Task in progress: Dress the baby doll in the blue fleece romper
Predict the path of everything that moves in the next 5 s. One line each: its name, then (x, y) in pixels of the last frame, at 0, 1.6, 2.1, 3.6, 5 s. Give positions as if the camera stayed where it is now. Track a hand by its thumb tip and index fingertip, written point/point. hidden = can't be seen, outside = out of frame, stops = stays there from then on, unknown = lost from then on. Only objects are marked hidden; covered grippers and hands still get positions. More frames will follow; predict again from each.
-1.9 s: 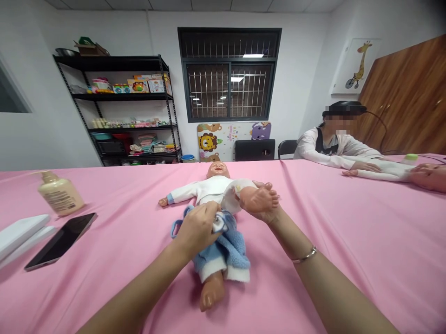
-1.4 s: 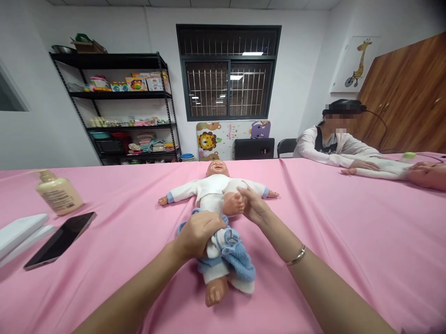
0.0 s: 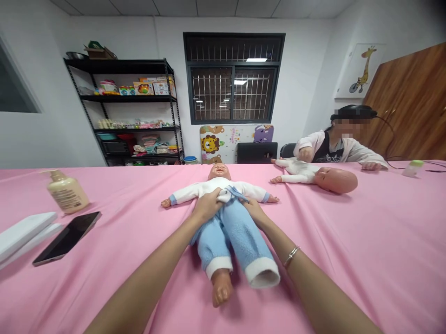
left hand: (222, 200)/(223, 197) (263, 280)/(263, 264) (249, 280)/(261, 271) (261, 299)/(269, 283) (208, 203)/(212, 202)

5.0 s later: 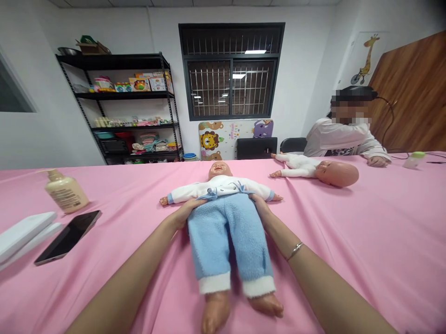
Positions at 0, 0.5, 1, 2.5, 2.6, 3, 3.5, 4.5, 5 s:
left hand: (208, 200)/(212, 198) (204, 197)/(203, 198) (202, 197)/(207, 200) (187, 201)/(190, 196) (187, 202)/(186, 192) (182, 200)/(177, 194) (181, 201)/(175, 199) (186, 179)/(185, 194) unknown

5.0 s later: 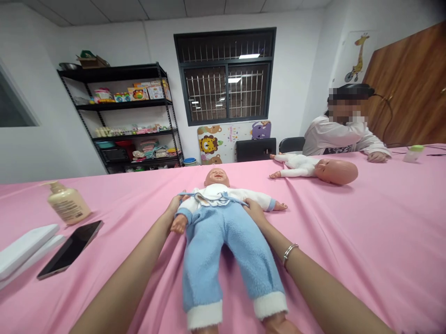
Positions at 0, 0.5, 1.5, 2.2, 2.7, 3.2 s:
right hand: (239, 197)/(240, 195) (238, 202)/(239, 204) (245, 195)/(245, 198) (263, 194)/(267, 183) (240, 193)/(234, 185) (244, 191)/(240, 195)

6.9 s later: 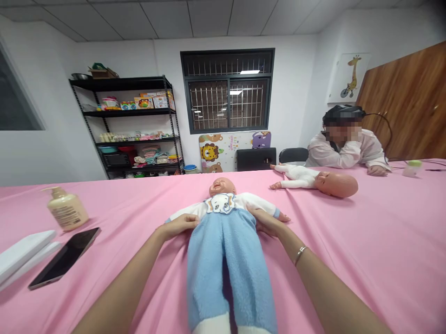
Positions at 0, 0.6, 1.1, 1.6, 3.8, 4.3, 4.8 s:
baby doll in white top with blue cuffs: (222, 204) (222, 204) (221, 196) (224, 204) (205, 196) (203, 195) (230, 199)
blue fleece romper: (225, 253) (223, 248) (228, 241) (231, 248) (213, 236) (205, 237) (243, 243)
left hand: (203, 220)/(198, 226) (192, 230)/(196, 231) (202, 224)/(208, 212) (198, 218)/(199, 217) unknown
right hand: (247, 206)/(244, 213) (245, 214)/(250, 219) (241, 204)/(238, 208) (253, 203)/(250, 203) (215, 192)/(219, 198) (215, 189)/(221, 194) (227, 182)/(238, 166)

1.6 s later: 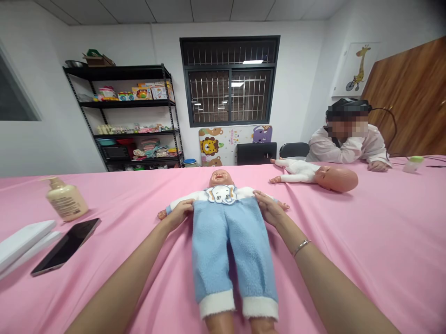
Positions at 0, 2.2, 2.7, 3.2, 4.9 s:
baby doll in white top with blue cuffs: (223, 197) (204, 188) (202, 188) (229, 192) (215, 193)
blue fleece romper: (229, 239) (212, 228) (204, 229) (241, 235) (223, 236)
right hand: (252, 196)/(249, 196) (214, 185)/(218, 190) (214, 182)/(221, 187) (226, 175)/(238, 159) (242, 211)/(239, 208)

